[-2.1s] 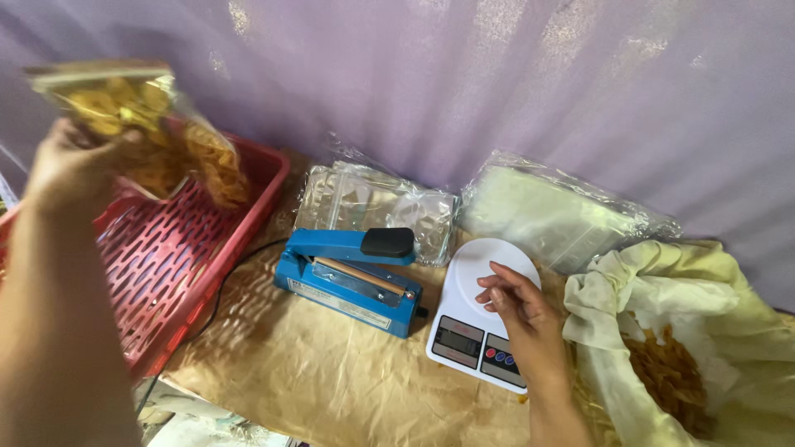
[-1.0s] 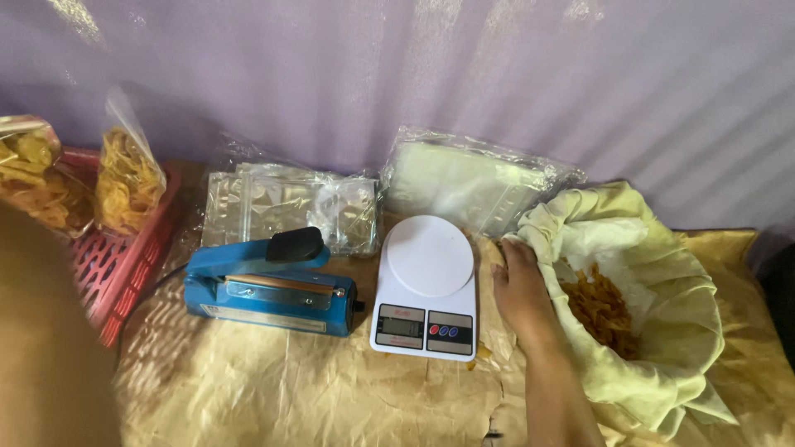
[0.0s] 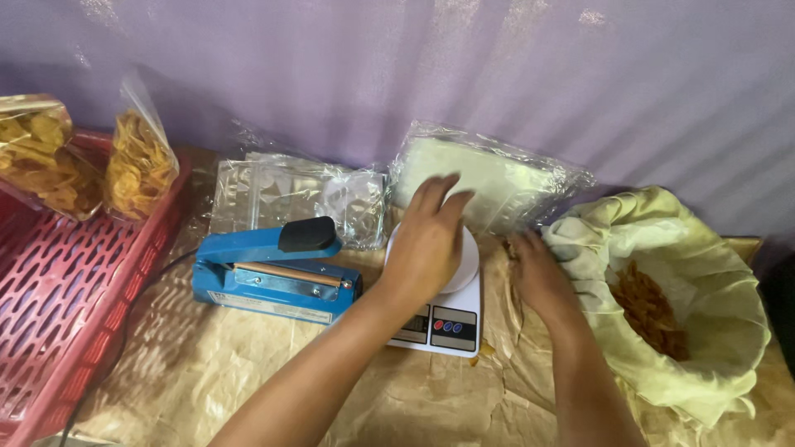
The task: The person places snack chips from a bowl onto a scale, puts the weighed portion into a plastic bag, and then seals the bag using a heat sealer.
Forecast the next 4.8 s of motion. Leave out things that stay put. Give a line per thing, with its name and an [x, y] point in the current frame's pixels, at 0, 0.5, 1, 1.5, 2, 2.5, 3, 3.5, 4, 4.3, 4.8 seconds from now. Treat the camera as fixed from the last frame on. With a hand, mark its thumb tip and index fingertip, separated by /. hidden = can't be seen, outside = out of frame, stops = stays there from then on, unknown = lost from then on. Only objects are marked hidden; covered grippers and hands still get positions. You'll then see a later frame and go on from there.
large wrapped pack of whitish plastic bags: [484, 179] [499, 207] [473, 228] [476, 222] [503, 178] stops
small clear packet of plastic pouches: hidden hidden [453, 207] [484, 164] [516, 219] [521, 206] [535, 196] [508, 188] [486, 179] [508, 186] [508, 186]
small clear plastic bag: hidden hidden hidden hidden hidden hidden [460, 191] [442, 181] [435, 191] [475, 228] [484, 235]
left hand: [451, 224]/[467, 194] [465, 191]/[470, 174] [447, 256]/[447, 245] [447, 218]/[452, 199] [468, 153]/[482, 131] [478, 225]/[468, 201] [446, 185]/[444, 182] [426, 178]/[422, 176] [431, 184]/[425, 186] [456, 213]/[444, 222] [464, 231]/[464, 230]
right hand: [515, 263]/[514, 236] [558, 235]/[553, 214] [479, 237]/[470, 196] [496, 169]/[500, 169] [517, 215]/[528, 207] [526, 220]/[521, 213] [542, 195]/[545, 192] [519, 180]/[525, 173] [489, 209]/[500, 170] [483, 212]/[481, 204] [523, 217]/[515, 211]

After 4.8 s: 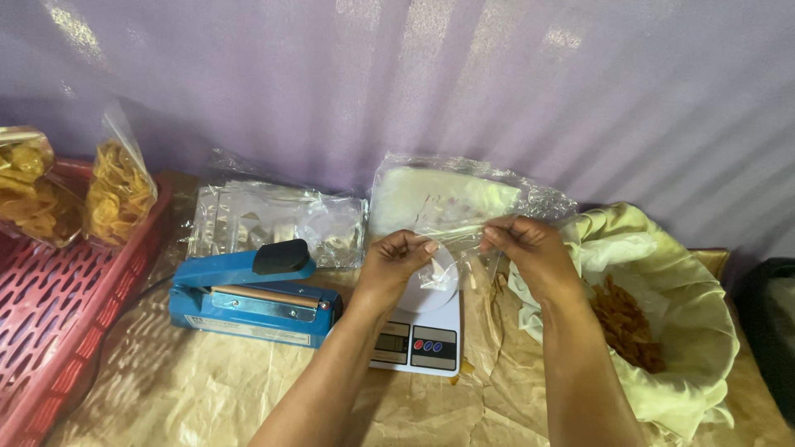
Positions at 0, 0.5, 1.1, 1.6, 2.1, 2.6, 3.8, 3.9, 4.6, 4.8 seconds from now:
cloth-lined bowl of chips: [627, 317] [627, 317] [638, 319] [594, 341] stops
small clear plastic bag: [453, 251] [451, 264] [451, 271] [456, 269] [487, 280] [500, 263] [508, 260] [515, 257] [515, 251] [522, 256]
yellow snack chip: hidden hidden hidden hidden hidden hidden [557, 250] [537, 235] hidden hidden
left hand: [435, 247]/[435, 247] [443, 254]/[437, 266] [436, 252]/[425, 258] [441, 251]/[437, 247] [464, 270]/[482, 261] [481, 244]/[498, 230] [489, 247]/[506, 231] [492, 246]/[509, 228] [497, 246]/[513, 222] [504, 253]/[521, 227]
right hand: [490, 233]/[482, 227] [438, 279]/[453, 251] [579, 342]/[612, 303] [516, 379]/[524, 358] [502, 271]/[509, 248] [551, 337]/[544, 316] [567, 265]/[572, 267] [543, 248]/[553, 247] [562, 349]/[572, 299] [548, 329]/[546, 299]

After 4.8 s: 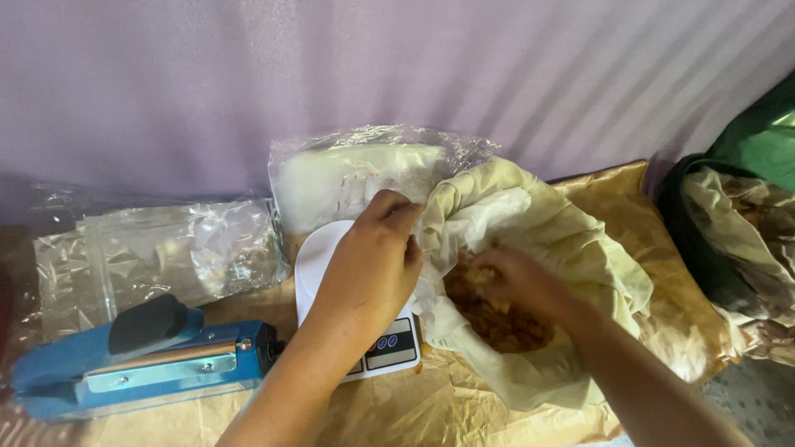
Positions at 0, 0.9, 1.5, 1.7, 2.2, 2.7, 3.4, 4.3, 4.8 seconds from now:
small clear plastic bag: [430, 242] [435, 252] [442, 265] [447, 268] [438, 255] [437, 255] [446, 271] [420, 246] [434, 258]
yellow snack chip: hidden hidden [498, 243] [464, 233] hidden hidden hidden hidden hidden
left hand: [409, 244]/[422, 209] [409, 255]/[424, 221] [419, 265]/[432, 232] [426, 267]/[438, 234] [415, 252]/[431, 219] [413, 256]/[426, 221] [427, 274]/[433, 241] [394, 245]/[405, 208] [409, 261]/[422, 228]
right hand: [482, 291]/[475, 261] [509, 270]/[488, 254] [507, 239]/[497, 230] [472, 238]/[465, 218] [470, 281]/[460, 263] [511, 257]/[506, 247] [502, 265]/[504, 262] [503, 336]/[489, 309] [524, 259]/[512, 255]

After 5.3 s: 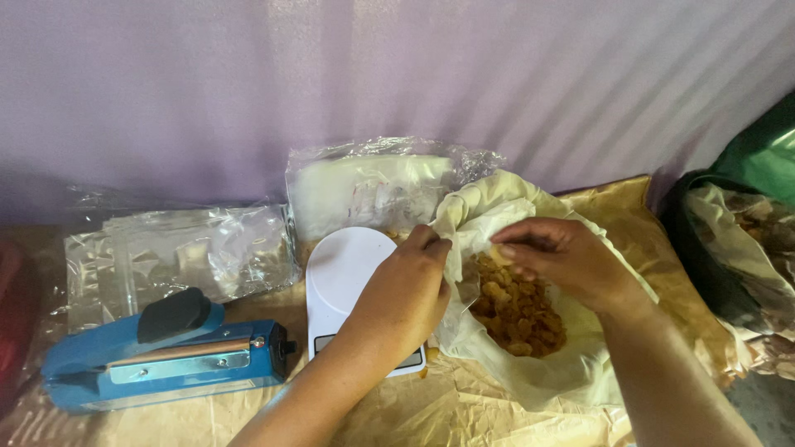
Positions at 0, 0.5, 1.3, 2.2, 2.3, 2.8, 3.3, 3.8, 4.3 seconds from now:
small clear plastic bag: [458, 279] [455, 271] [467, 283] [446, 266] [447, 265] [445, 263] [454, 272] [448, 262] [436, 250]
left hand: [437, 283]/[445, 251] [433, 275]/[441, 245] [446, 287]/[454, 262] [423, 265]/[434, 230] [423, 265]/[434, 231] [420, 263]/[430, 229] [433, 275]/[442, 245] [424, 266]/[438, 231] [410, 255]/[421, 217]
right hand: [506, 254]/[495, 245] [495, 273]/[499, 265] [477, 266]/[473, 249] [515, 285]/[503, 257] [524, 276]/[510, 253] [511, 275]/[509, 267] [485, 259]/[483, 249] [448, 242]/[463, 242] [500, 294]/[490, 260]

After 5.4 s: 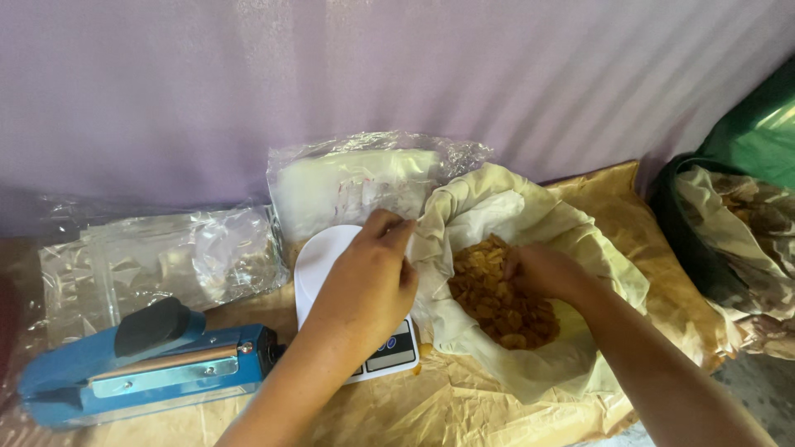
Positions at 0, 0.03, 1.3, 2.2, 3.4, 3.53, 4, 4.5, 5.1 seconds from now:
small clear plastic bag: [427, 261] [428, 263] [429, 262] [432, 265] [438, 275] [432, 270] [424, 265] stops
left hand: [405, 268]/[415, 226] [406, 269]/[416, 227] [406, 268]/[415, 231] [407, 271]/[416, 229] [417, 282]/[424, 248] [410, 276]/[419, 240] [402, 271]/[411, 229] stops
right hand: [514, 283]/[510, 276] [514, 283]/[511, 276] [475, 237]/[476, 233] [505, 260]/[487, 246] [451, 256]/[446, 249] [461, 238]/[454, 233] [490, 293]/[470, 281] [495, 277]/[492, 269] [492, 259]/[491, 251]

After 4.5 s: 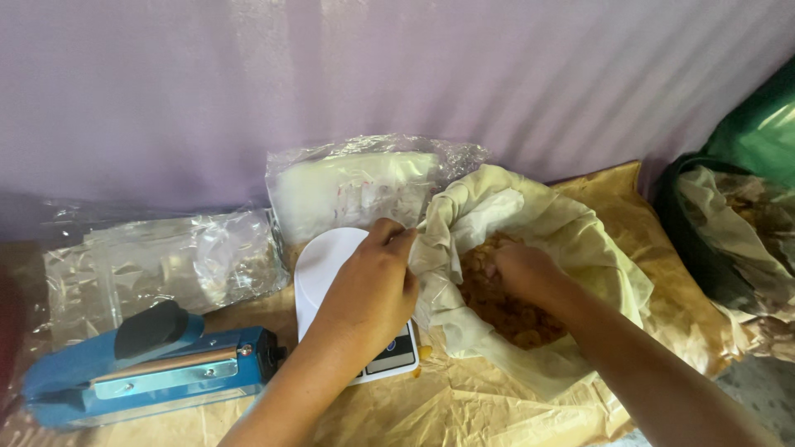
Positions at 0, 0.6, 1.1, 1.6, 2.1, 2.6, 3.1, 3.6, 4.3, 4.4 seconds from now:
small clear plastic bag: [429, 268] [427, 270] [435, 276] [436, 271] [431, 268] [427, 267] [441, 276] [430, 269] [443, 277] [440, 277]
yellow snack chip: hidden hidden hidden hidden hidden [524, 255] [444, 258] hidden hidden hidden
left hand: [406, 277]/[416, 233] [405, 278]/[413, 236] [411, 285]/[420, 249] [414, 280]/[425, 240] [409, 278]/[417, 235] [404, 276]/[413, 233] [418, 288]/[425, 251] [407, 281]/[414, 241] [418, 290]/[426, 257] [417, 287]/[426, 253]
right hand: [496, 278]/[493, 270] [493, 260]/[492, 253] [500, 256]/[488, 250] [472, 245]/[461, 236] [529, 286]/[523, 278] [531, 258]/[517, 246] [455, 262]/[445, 251] [514, 275]/[515, 266] [438, 265]/[443, 266] [438, 261]/[444, 262]

